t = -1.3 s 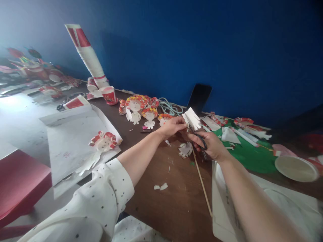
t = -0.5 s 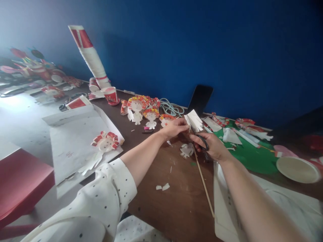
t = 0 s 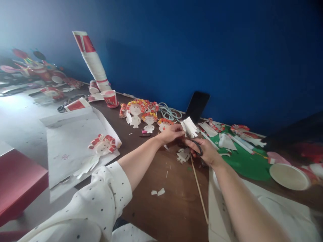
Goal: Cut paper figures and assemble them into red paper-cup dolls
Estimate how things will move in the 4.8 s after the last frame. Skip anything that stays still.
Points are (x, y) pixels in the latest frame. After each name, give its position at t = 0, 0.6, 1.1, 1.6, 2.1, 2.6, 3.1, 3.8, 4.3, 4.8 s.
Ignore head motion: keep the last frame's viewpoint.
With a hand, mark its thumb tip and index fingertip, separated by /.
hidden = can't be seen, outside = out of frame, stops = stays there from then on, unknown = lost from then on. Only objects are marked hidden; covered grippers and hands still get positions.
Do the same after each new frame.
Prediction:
black-handled scissors: (194, 144) (195, 143) (192, 144) (186, 145) (189, 145) (201, 137) (205, 134) (204, 135) (187, 142) (184, 142)
white paper figure cutout: (190, 127) (189, 128) (189, 127) (180, 117) (177, 115) (185, 120) (190, 134) (186, 128) (172, 114) (180, 119)
left hand: (188, 133)/(182, 134) (187, 132)/(182, 135) (187, 129)/(182, 134) (179, 121)/(175, 126) (176, 117)/(173, 124) (185, 125)/(180, 129) (190, 141)/(183, 140) (184, 134)/(181, 135) (172, 120)/(171, 122) (179, 125)/(176, 128)
right hand: (186, 142)/(188, 150) (187, 141)/(183, 144) (185, 142)/(180, 144) (182, 146)/(177, 143) (181, 149)/(180, 143) (194, 135)/(194, 130) (196, 135)/(196, 129) (195, 134)/(196, 129) (178, 142)/(180, 143) (176, 144)/(178, 145)

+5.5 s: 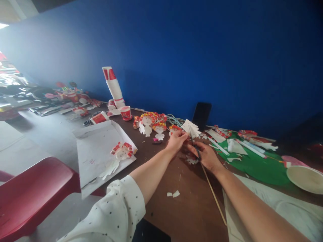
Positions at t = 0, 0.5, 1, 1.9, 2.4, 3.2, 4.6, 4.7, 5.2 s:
right hand: (187, 146)/(187, 147) (189, 145)/(188, 148) (189, 145)/(188, 147) (189, 145)/(188, 147) (187, 147)/(188, 147) (188, 146)/(188, 149) (189, 149)/(191, 151) stops

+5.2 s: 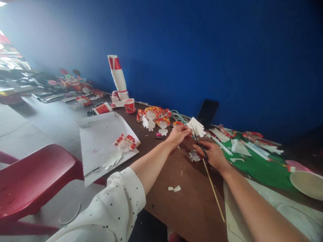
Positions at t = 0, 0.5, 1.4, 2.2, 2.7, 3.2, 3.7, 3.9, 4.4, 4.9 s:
black-handled scissors: (200, 145) (201, 145) (202, 147) (201, 146) (200, 147) (200, 148) (215, 134) (218, 135) (210, 138) (212, 138)
white paper figure cutout: (197, 127) (197, 128) (197, 131) (197, 131) (197, 132) (190, 123) (192, 123) (196, 127) (201, 132) (201, 133)
left hand: (193, 129)/(190, 132) (193, 130)/(189, 132) (193, 132)/(190, 135) (195, 132)/(190, 135) (195, 132)/(190, 134) (187, 125)/(183, 129) (188, 126)/(185, 128) (194, 130)/(189, 133) (197, 134)/(193, 136) (199, 138)/(195, 139)
right hand: (192, 147)/(194, 149) (193, 148)/(195, 149) (195, 149)/(195, 149) (195, 147)/(193, 149) (193, 148)/(194, 152) (192, 148)/(191, 149) (204, 137)/(205, 135) (205, 135)/(208, 131) (200, 138)/(203, 134) (202, 138)/(206, 133)

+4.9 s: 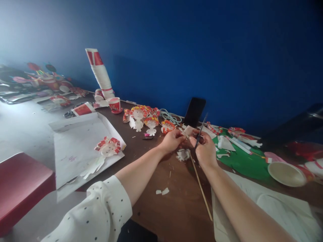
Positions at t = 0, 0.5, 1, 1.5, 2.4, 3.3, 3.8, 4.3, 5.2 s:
black-handled scissors: (199, 136) (197, 135) (196, 137) (201, 134) (200, 136) (205, 136) (204, 137) (206, 137) (198, 137)
white paper figure cutout: (188, 132) (189, 132) (187, 131) (187, 129) (188, 131) (184, 126) (187, 128) (193, 131) (183, 123)
left hand: (186, 137)/(183, 138) (186, 137)/(184, 138) (188, 136)/(185, 136) (186, 132)/(183, 135) (189, 135)/(185, 137) (182, 130)/(180, 132) (185, 133)/(182, 135) (187, 136)/(184, 136) (175, 126)/(175, 127)
right hand: (189, 136)/(194, 131) (188, 137)/(192, 132) (187, 137)/(192, 132) (190, 137)/(194, 131) (189, 138)/(194, 132) (195, 134)/(199, 130) (194, 135)/(198, 130) (196, 135)/(200, 134) (191, 135)/(189, 135)

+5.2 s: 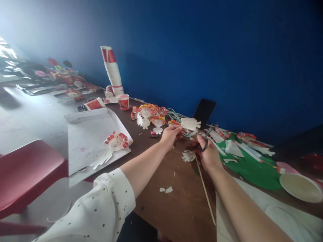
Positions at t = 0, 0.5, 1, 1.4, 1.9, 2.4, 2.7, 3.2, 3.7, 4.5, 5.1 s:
black-handled scissors: (205, 139) (190, 141) (192, 141) (192, 141) (192, 141) (191, 141) (193, 142) (196, 143) (197, 144) (200, 148) (200, 148)
white paper figure cutout: (190, 124) (194, 125) (196, 128) (196, 129) (196, 128) (196, 129) (198, 132) (199, 133) (200, 133) (197, 138) (196, 138)
left hand: (182, 126)/(183, 127) (185, 126)/(183, 128) (187, 128)/(185, 131) (187, 128)/(185, 131) (187, 128)/(185, 130) (186, 128)/(185, 130) (189, 131)/(186, 133) (188, 132)/(187, 134) (191, 132)/(188, 134) (193, 138)/(187, 140) (190, 136)/(187, 139)
right hand: (199, 137)/(196, 137) (185, 144)/(183, 143) (187, 144)/(187, 150) (187, 143)/(187, 150) (186, 144)/(189, 152) (185, 145)/(189, 153) (186, 144)/(189, 152) (189, 145)/(195, 156) (189, 146)/(196, 155) (192, 150)/(200, 158) (193, 151)/(200, 157)

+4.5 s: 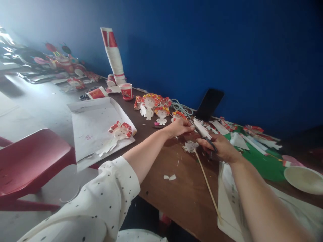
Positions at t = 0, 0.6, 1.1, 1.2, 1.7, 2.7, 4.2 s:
black-handled scissors: (205, 138) (206, 138) (206, 139) (205, 139) (206, 138) (227, 126) (200, 133)
white paper figure cutout: (202, 129) (202, 129) (202, 131) (201, 131) (200, 131) (194, 137) (191, 118)
left hand: (199, 128)/(192, 131) (195, 127)/(191, 130) (194, 128)/(192, 130) (194, 128)/(192, 130) (193, 128)/(191, 131) (188, 128)/(185, 131) (193, 119)/(191, 117)
right hand: (197, 141)/(205, 149) (198, 142)/(205, 148) (198, 142)/(198, 143) (199, 143)/(197, 142) (198, 144)/(196, 142) (214, 126)/(217, 122) (194, 133)/(190, 131)

